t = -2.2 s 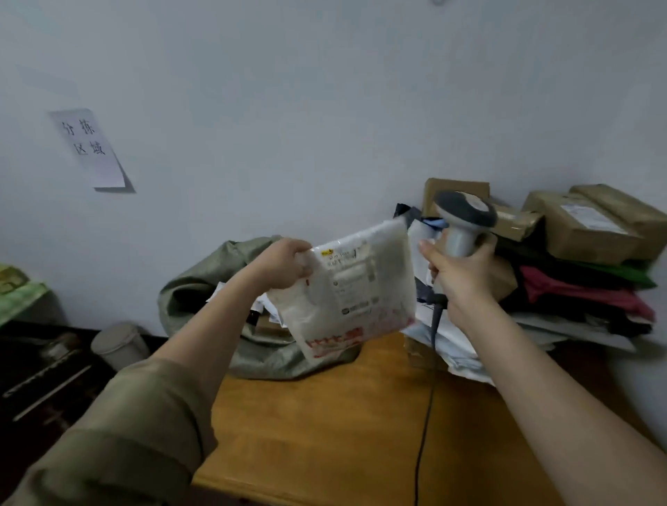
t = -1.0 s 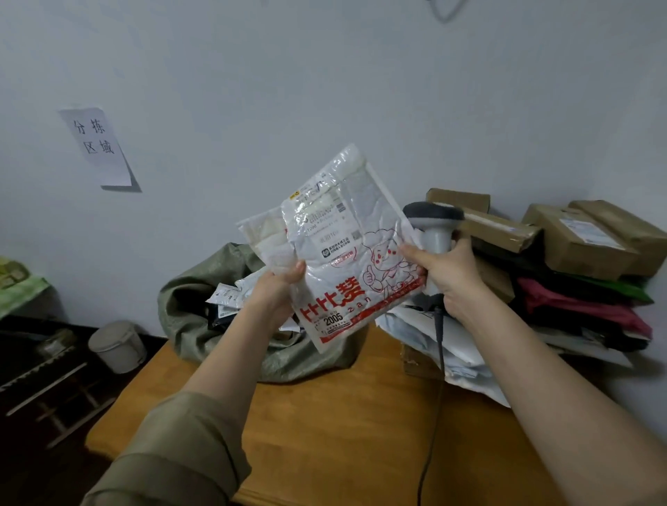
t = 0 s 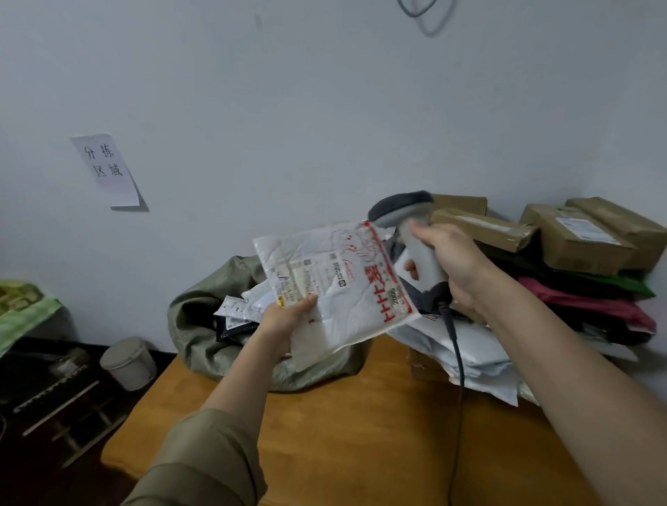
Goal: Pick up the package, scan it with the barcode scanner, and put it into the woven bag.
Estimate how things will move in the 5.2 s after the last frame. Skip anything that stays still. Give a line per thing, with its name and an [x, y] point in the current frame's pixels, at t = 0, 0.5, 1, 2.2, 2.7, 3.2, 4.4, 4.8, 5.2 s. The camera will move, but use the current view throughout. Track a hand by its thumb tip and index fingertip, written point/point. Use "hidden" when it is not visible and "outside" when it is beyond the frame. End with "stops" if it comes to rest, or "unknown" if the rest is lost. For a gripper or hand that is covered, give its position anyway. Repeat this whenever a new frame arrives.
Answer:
white padded mailer with red print: [333, 289] [321, 303] [303, 332] [229, 291] [266, 288] [252, 295] stops
gray corded barcode scanner: [415, 238] [392, 262] [412, 243] [345, 239] [342, 244] [329, 242] [632, 209] [648, 230] [616, 193]
flat cardboard box with blue and white label: [485, 230] [485, 230] [485, 230] [485, 230] [485, 230] [485, 230] [485, 230] [476, 229] [488, 192]
left hand: [318, 298]/[313, 300] [302, 312]/[289, 311] [275, 327]/[264, 323] [229, 301]/[214, 308] [259, 304]/[257, 308] [236, 310]/[215, 322] [464, 215]/[427, 233] [478, 223]/[458, 232] [473, 180]/[469, 186]
right hand: [407, 222]/[398, 241] [379, 240]/[383, 267] [402, 226]/[391, 247] [341, 225]/[338, 244] [338, 231]/[334, 250] [326, 230]/[322, 248] [636, 192]/[609, 212] [650, 212]/[620, 233] [591, 184]/[590, 193]

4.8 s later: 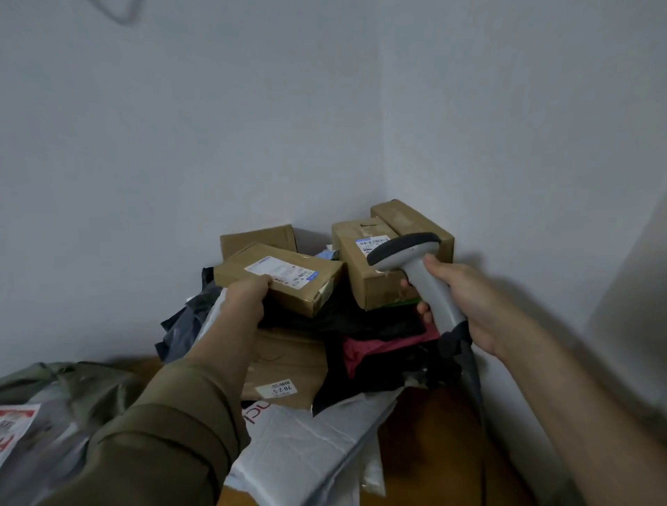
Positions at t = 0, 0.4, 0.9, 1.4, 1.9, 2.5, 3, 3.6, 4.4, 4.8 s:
gray corded barcode scanner: [422, 273] [379, 238] [323, 245] [323, 291] [423, 364] [352, 422] hidden hidden outside outside
flat cardboard box with blue and white label: [279, 276] [258, 244] [201, 254] [214, 375] [282, 379] [156, 499] outside outside outside outside
left hand: [274, 274]/[257, 287] [226, 239]/[227, 246] [167, 289]/[174, 272] [201, 354]/[224, 301] [274, 461]/[216, 455] outside outside outside outside outside
right hand: [418, 253]/[400, 280] [348, 233]/[355, 238] [268, 254]/[311, 245] [267, 336]/[316, 276] [371, 371]/[397, 351] [346, 398]/[322, 414] unknown

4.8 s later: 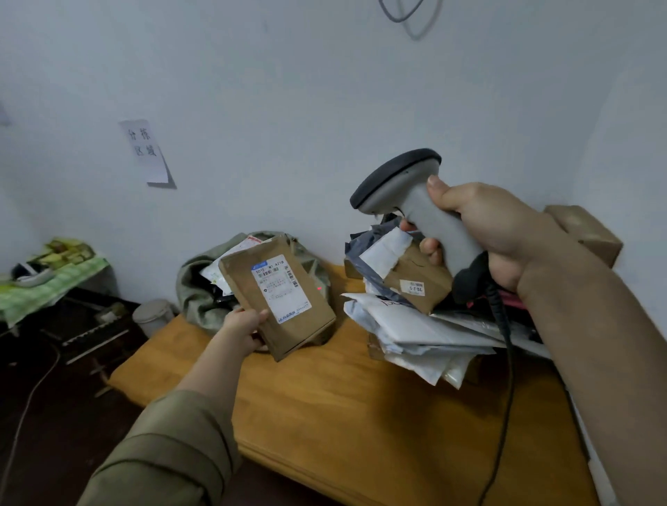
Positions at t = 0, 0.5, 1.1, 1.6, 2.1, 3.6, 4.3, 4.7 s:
gray corded barcode scanner: [420, 209] [267, 219] [270, 191] [271, 202] [269, 197] [520, 202] [486, 231] [467, 240]
flat cardboard box with blue and white label: [277, 295] [186, 282] [200, 265] [224, 258] [220, 257] hidden [228, 262] [228, 262]
chunky taped cardboard box: [419, 276] [419, 276] [419, 276] [419, 276] [419, 276] [409, 269] [403, 221] [389, 222]
left hand: [269, 314]/[265, 309] [212, 303]/[210, 302] [192, 271]/[186, 275] [228, 257]/[222, 265] [219, 253]/[215, 257] [409, 247]/[392, 255] [382, 248]/[374, 189] [354, 233]/[374, 195]
right hand: [421, 177]/[403, 213] [267, 199]/[257, 218] [261, 187]/[263, 192] [264, 197]/[268, 204] [264, 191]/[266, 198] [502, 203]/[503, 205] [470, 200]/[465, 226] [443, 207]/[442, 228]

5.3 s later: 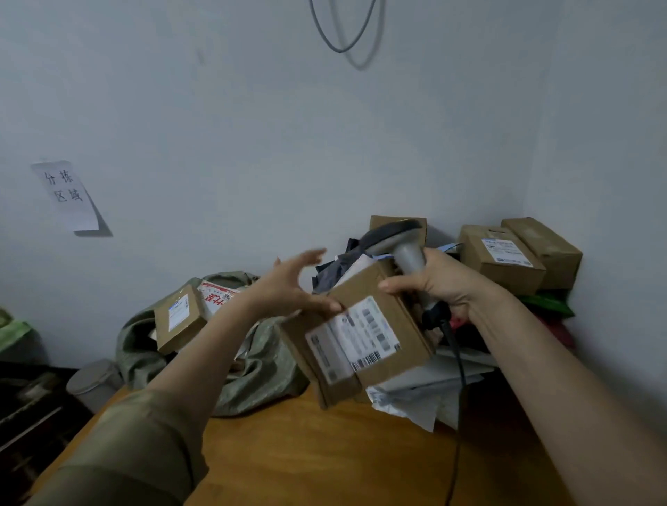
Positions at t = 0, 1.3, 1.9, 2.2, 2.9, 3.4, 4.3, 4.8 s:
gray corded barcode scanner: [409, 259] [423, 222] [458, 202] [476, 191] [430, 206] [329, 258] [289, 289] [273, 338]
chunky taped cardboard box: [354, 334] [275, 318] [272, 327] [273, 330] [265, 340] [222, 359] [200, 343] [218, 339]
left hand: [342, 305]/[328, 248] [264, 303]/[247, 325] [264, 313]/[242, 333] [265, 315]/[240, 334] [254, 323]/[238, 342] [200, 335]/[205, 364] [204, 340]/[185, 351] [211, 349]/[187, 338]
right hand: [377, 292]/[389, 270] [416, 199]/[402, 235] [454, 176]/[435, 217] [468, 162]/[446, 197] [422, 177]/[409, 207] [318, 234]/[317, 259] [273, 302]/[274, 289] [259, 346]/[266, 341]

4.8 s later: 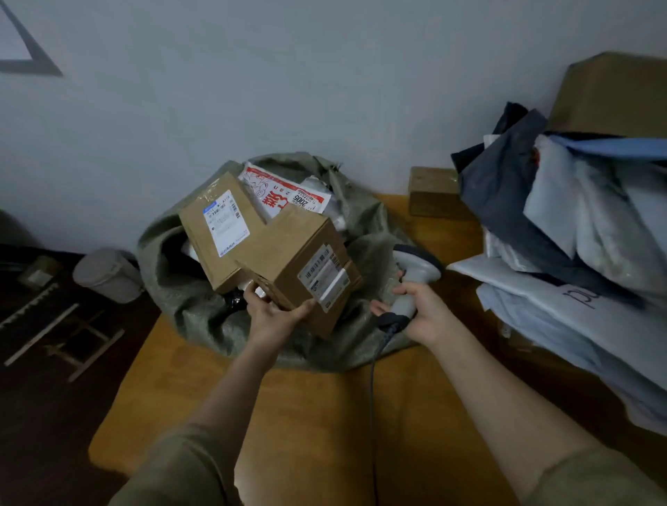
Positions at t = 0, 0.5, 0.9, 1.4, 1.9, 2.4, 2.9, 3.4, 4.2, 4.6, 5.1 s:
gray corded barcode scanner: [410, 284] [420, 280] [473, 258] [586, 232] [651, 257] outside outside outside outside hidden outside
chunky taped cardboard box: [299, 268] [304, 267] [322, 258] [385, 274] [367, 295] [360, 290] stops
green woven bag: [276, 266] [279, 263] [298, 257] [326, 279] [298, 261] stops
left hand: [313, 301]/[261, 275] [319, 292]/[270, 273] [342, 284]/[289, 262] [417, 291]/[343, 243] [407, 324]/[369, 251] [473, 268]/[471, 247] outside outside outside outside outside
right hand: [388, 296]/[392, 284] [394, 295]/[424, 285] [440, 271]/[463, 251] [532, 251]/[556, 218] [599, 285]/[609, 250] outside outside outside outside unknown

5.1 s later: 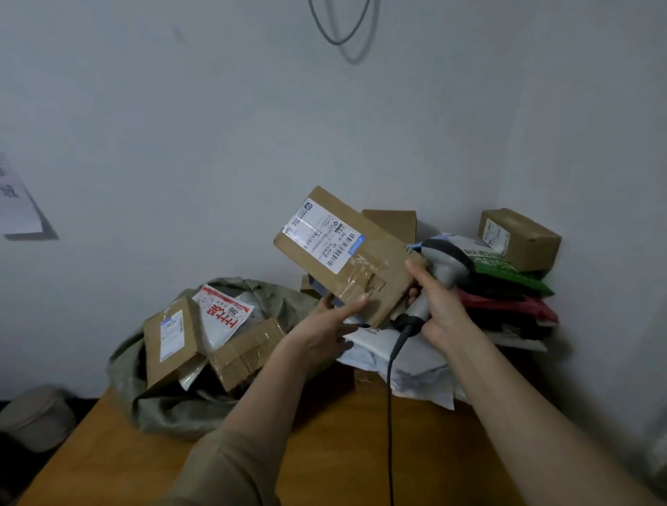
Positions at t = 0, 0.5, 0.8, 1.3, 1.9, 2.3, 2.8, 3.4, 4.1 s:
gray corded barcode scanner: [438, 276] [468, 272] [435, 281] [429, 306] [456, 282] [442, 286] [437, 257] [521, 227] [551, 224]
long cardboard box with torn tape: [349, 254] [348, 274] [371, 315] [375, 349] [385, 287] [333, 294] [285, 310] [274, 313] [287, 323]
left hand: [373, 300]/[347, 293] [336, 311]/[310, 283] [350, 317]/[350, 264] [355, 320]/[389, 252] [365, 311]/[317, 268] [344, 325]/[321, 320] [295, 334]/[274, 339] [291, 336]/[275, 341] [306, 347]/[280, 351]
right hand: [403, 264]/[409, 264] [431, 271]/[447, 266] [398, 308]/[419, 271] [405, 339]/[414, 296] [414, 287]/[421, 278] [422, 275]/[424, 293] [426, 236]/[419, 269] [504, 200]/[495, 241] [534, 198]/[522, 239]

